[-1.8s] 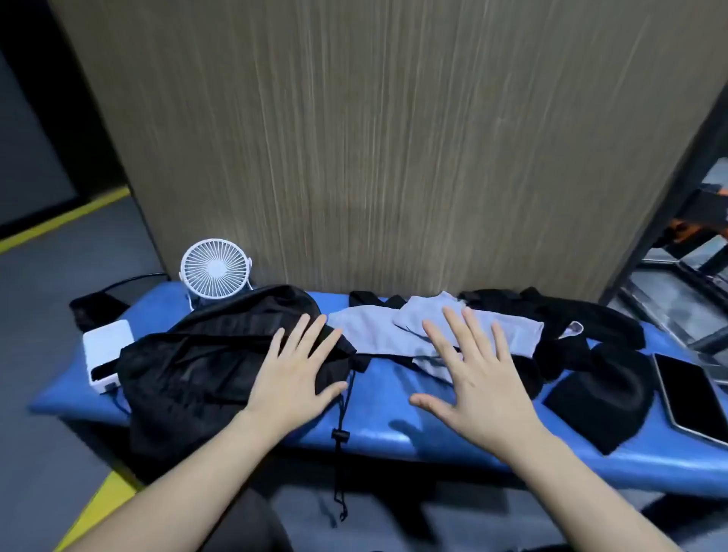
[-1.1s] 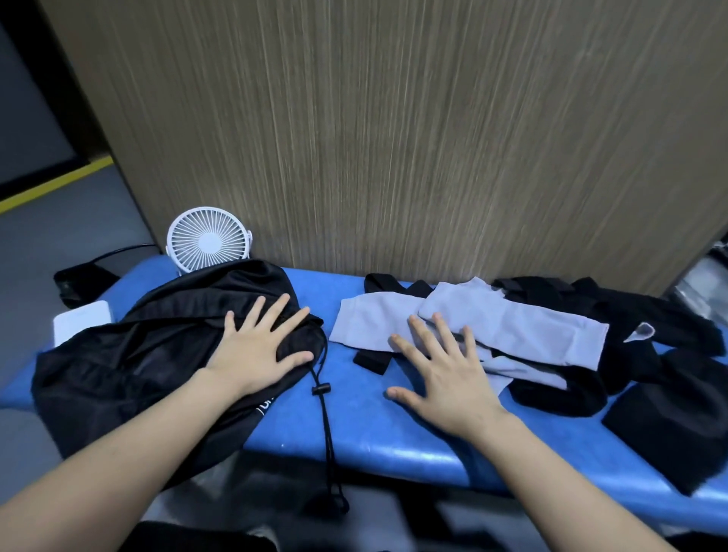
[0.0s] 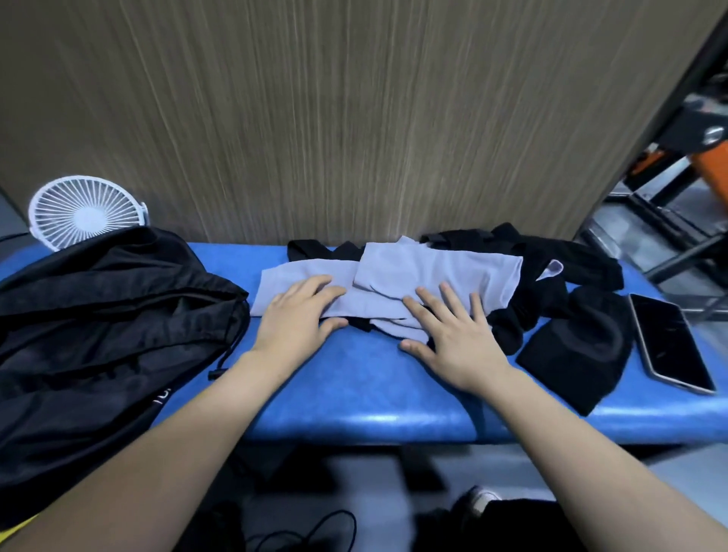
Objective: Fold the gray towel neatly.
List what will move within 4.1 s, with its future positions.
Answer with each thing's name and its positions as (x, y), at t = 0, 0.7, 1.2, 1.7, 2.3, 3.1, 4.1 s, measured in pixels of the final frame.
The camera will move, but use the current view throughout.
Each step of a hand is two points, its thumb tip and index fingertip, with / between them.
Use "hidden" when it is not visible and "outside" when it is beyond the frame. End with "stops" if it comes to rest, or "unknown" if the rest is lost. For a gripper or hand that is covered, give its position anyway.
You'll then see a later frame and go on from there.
gray cloth sleeve: (339, 290) (348, 273) (345, 281) (335, 273) (349, 301) (386, 384) (381, 375)
gray cloth sleeve: (438, 274) (458, 252) (457, 259) stops
gray sleeve with ring pad: (404, 329) (421, 295) (466, 329) stops
pile of black braces: (526, 273) (527, 248) (535, 258) stops
left hand: (345, 318)/(341, 287) (334, 291)/(340, 280) (316, 332)/(305, 307) (266, 307)/(273, 291) (265, 295)/(265, 291) (312, 384)/(313, 382) (319, 333)/(333, 310)
right hand: (406, 340)/(410, 294) (425, 310)/(429, 273) (407, 320)/(404, 307) (397, 291)/(395, 290) (417, 329)/(414, 330) (468, 415)/(462, 410) (337, 415)/(329, 357)

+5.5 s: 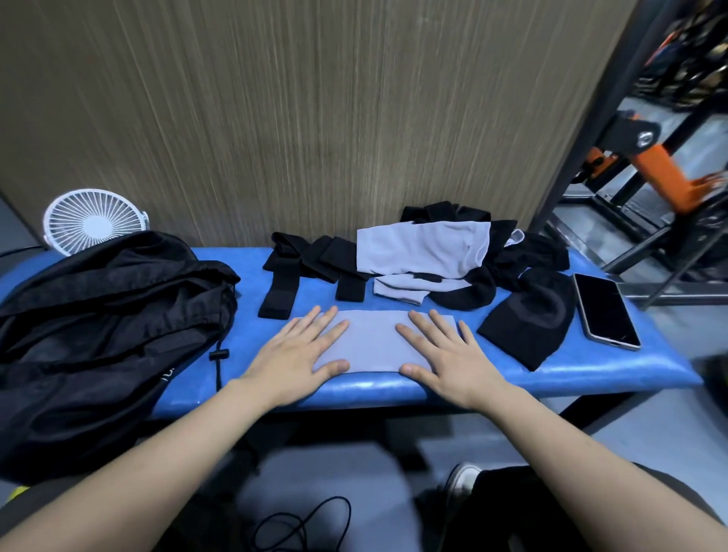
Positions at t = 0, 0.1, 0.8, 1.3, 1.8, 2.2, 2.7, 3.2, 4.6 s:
gray cloth sleeve: (373, 340) (369, 342) (373, 342) (371, 338) (382, 342) (356, 350) (353, 349) (360, 347) (339, 343)
left hand: (344, 362)/(344, 316) (339, 365)/(338, 318) (374, 376)/(386, 337) (369, 362)/(374, 330) (357, 359)/(358, 329) (357, 369)/(343, 305) (353, 371)/(345, 318) (345, 344)/(336, 336) (336, 349)/(332, 308)
right hand: (405, 363)/(400, 323) (407, 363)/(402, 322) (446, 380)/(436, 338) (461, 348)/(448, 337) (454, 331)/(441, 322) (375, 340)/(362, 333) (363, 350)/(350, 338) (376, 356)/(379, 323) (353, 343)/(357, 310)

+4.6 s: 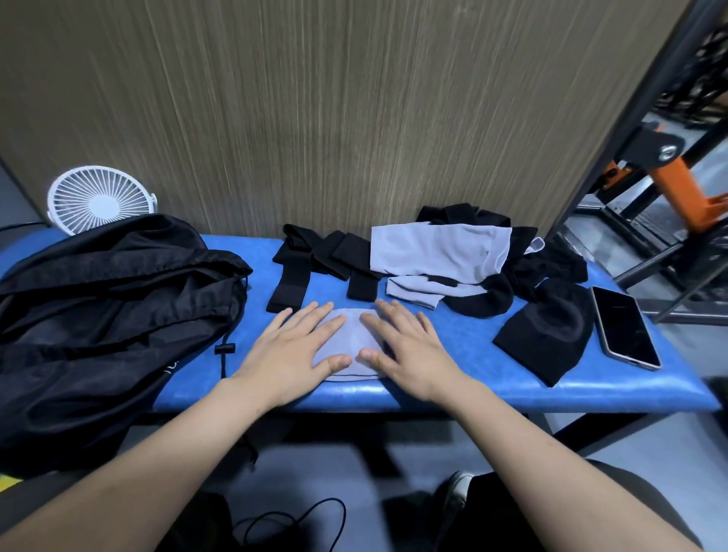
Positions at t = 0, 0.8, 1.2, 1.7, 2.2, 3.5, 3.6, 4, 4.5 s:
gray cloth sleeve: (353, 344) (362, 341) (355, 360) stops
gray cloth sleeve: (439, 250) (439, 250) (436, 247) (423, 241) (473, 248) (385, 338) (387, 339) stops
left hand: (350, 351)/(345, 306) (376, 327)/(367, 297) (374, 328)/(367, 297) (406, 311)/(385, 262) (384, 272)/(397, 262) (337, 340)/(340, 301) (348, 345)/(349, 302) (355, 358)/(356, 315) (355, 361)/(352, 318)
right hand: (368, 345)/(371, 310) (468, 280)/(479, 268) (464, 281)/(478, 262) (436, 276)/(436, 239) (501, 272)/(505, 243) (450, 337)/(465, 322) (442, 340)/(464, 320) (459, 344)/(457, 318) (448, 309)/(445, 287)

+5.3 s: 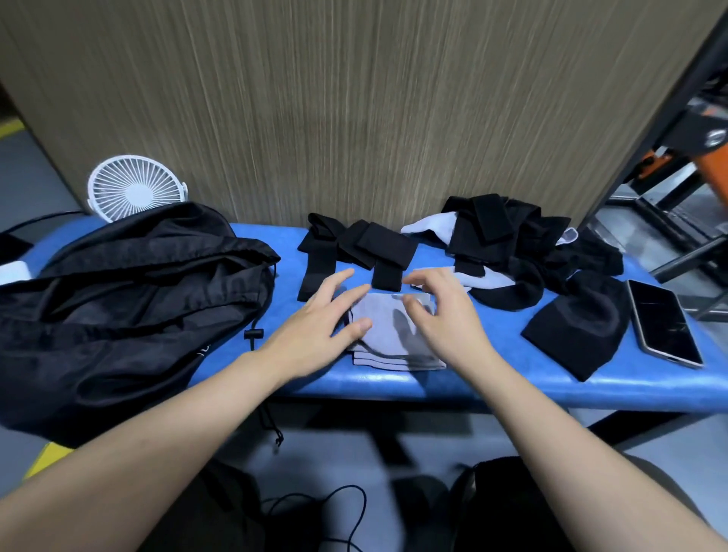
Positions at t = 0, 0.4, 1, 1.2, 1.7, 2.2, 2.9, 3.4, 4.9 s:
gray cloth sleeve: (396, 364) (388, 366) (329, 370) (342, 375) stops
gray cloth sleeve: (389, 324) (392, 328) (333, 331) (339, 343) stops
gray sleeve with ring pad: (480, 279) (480, 279) (480, 279) (480, 279) (470, 263) (468, 265) (506, 231) (484, 248) (381, 334)
pile of black braces: (504, 239) (504, 239) (504, 239) (504, 239) (504, 239) (504, 239) (510, 241) (501, 261) (501, 261)
left hand: (368, 320)/(367, 285) (376, 339)/(387, 303) (319, 328)/(327, 293) (368, 295)/(370, 267) (436, 274)/(433, 255) (438, 271)/(444, 268) (430, 241)/(451, 235) (370, 213)/(404, 201) (316, 328)/(319, 320)
right hand: (407, 298)/(403, 284) (409, 336)/(412, 305) (353, 335)/(360, 306) (426, 301)/(429, 282) (493, 293)/(495, 279) (476, 286)/(470, 274) (498, 273)/(509, 267) (460, 295)/(465, 277) (457, 350)/(446, 337)

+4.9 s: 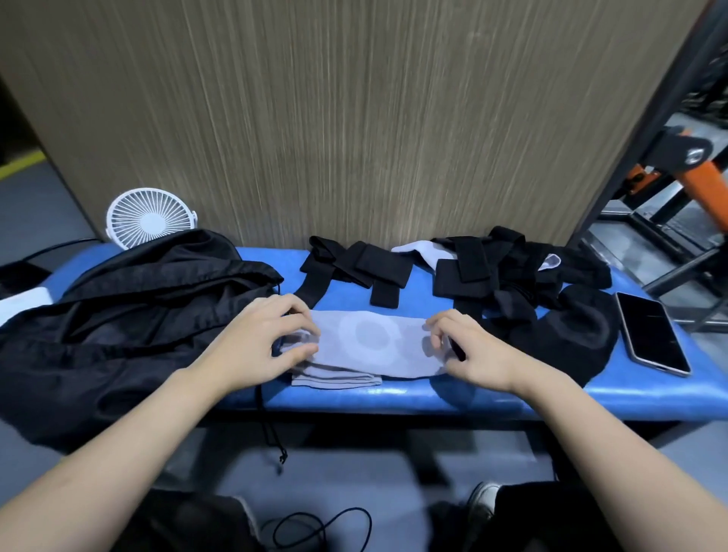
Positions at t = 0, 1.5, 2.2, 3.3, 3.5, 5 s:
gray sleeve with ring pad: (371, 341) (377, 347) (337, 344) (333, 355) (328, 351) (327, 333)
left hand: (317, 342)/(319, 335) (333, 360)/(340, 322) (310, 347)/(310, 318) (330, 362)/(332, 315) (325, 358)/(329, 311) (418, 230)/(420, 231)
right hand: (450, 362)/(440, 349) (451, 349)/(440, 338) (353, 312)/(340, 306) (342, 361)/(344, 320) (339, 356)/(340, 316) (433, 264)/(447, 253)

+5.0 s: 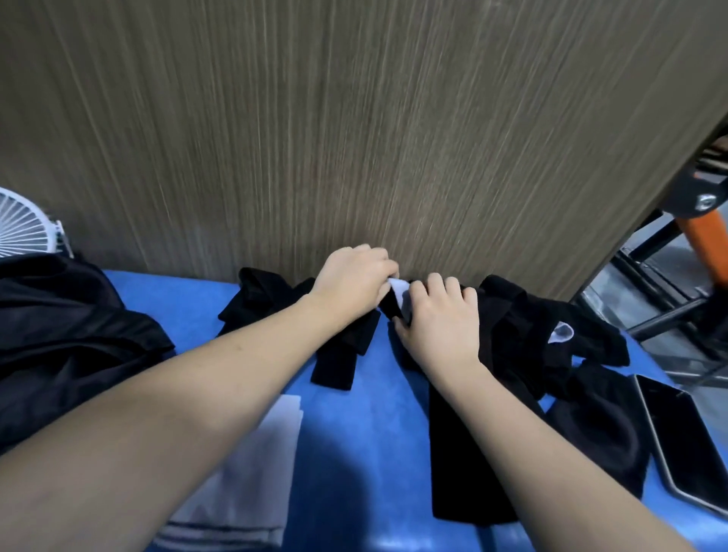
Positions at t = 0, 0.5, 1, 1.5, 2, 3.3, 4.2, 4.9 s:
gray sleeve with ring pad: (397, 291) (464, 230) (473, 434) (436, 444) (428, 470) (468, 485) (412, 471) (414, 473)
left hand: (389, 275)/(391, 276) (457, 189)/(452, 183) (374, 470)/(384, 458) (342, 466)/(358, 468) (393, 503)/(386, 420) outside/(410, 478) (390, 543)/(383, 485) (400, 514)/(384, 485)
right hand: (406, 321)/(425, 309) (474, 278)/(479, 276) (570, 474)/(522, 414) (510, 489)/(487, 437) (478, 507)/(472, 433) (575, 488)/(566, 466) (395, 478)/(386, 465) (442, 456)/(431, 431)

